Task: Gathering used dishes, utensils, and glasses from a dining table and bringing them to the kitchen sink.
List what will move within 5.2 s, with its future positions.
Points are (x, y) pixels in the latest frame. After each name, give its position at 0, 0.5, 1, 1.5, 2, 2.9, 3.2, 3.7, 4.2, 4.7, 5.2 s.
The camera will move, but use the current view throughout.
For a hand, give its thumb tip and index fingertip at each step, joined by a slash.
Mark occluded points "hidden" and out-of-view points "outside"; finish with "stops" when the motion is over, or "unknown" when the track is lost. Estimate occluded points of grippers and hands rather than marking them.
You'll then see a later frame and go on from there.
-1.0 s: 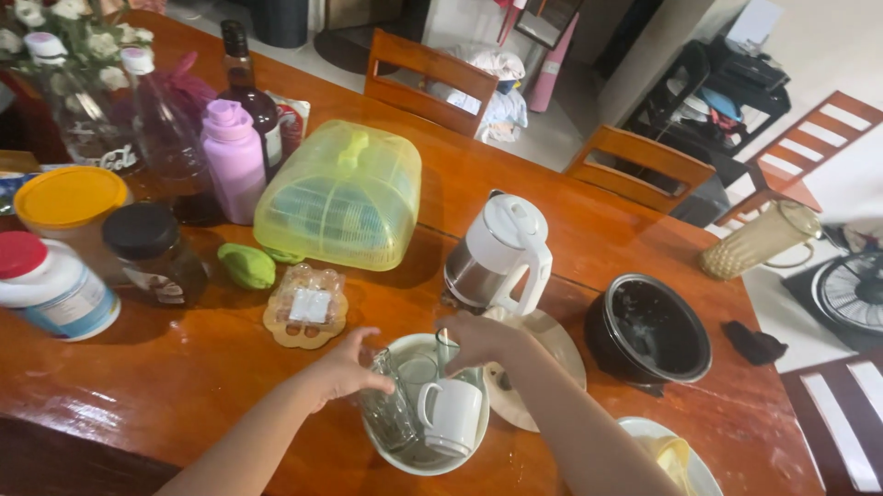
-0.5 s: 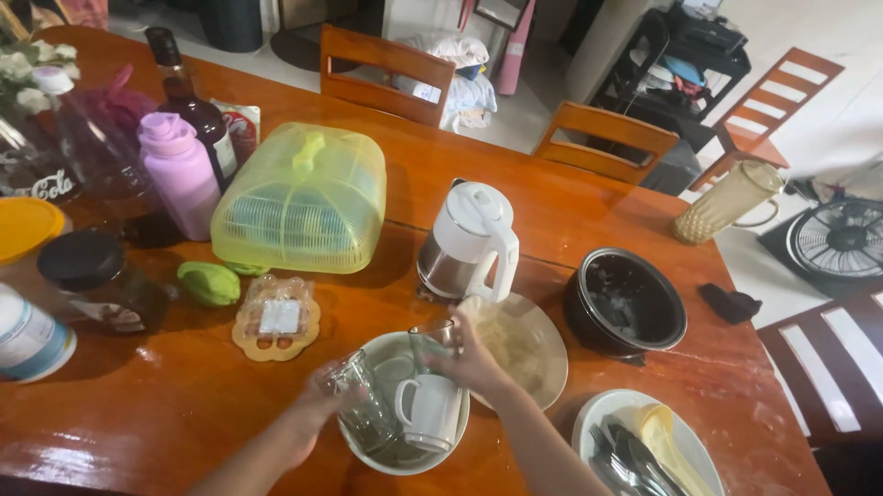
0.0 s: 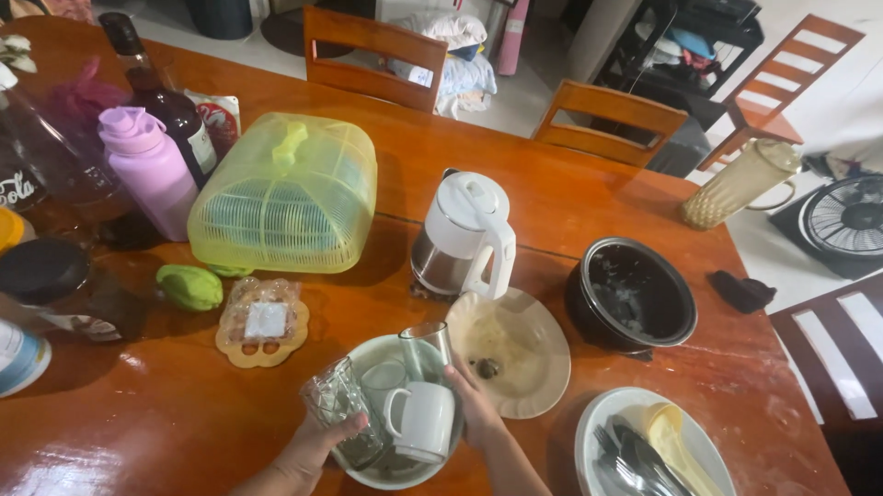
white bowl holding a mug and two glasses: (393, 412) (394, 393) (170, 442) hidden hidden hidden hidden hidden hidden hidden hidden
left hand: (364, 412)/(330, 378) (360, 385)/(337, 354) (52, 448)/(100, 394) unknown
right hand: (449, 367)/(449, 352) (455, 342)/(448, 328) (266, 305)/(254, 298) outside unknown

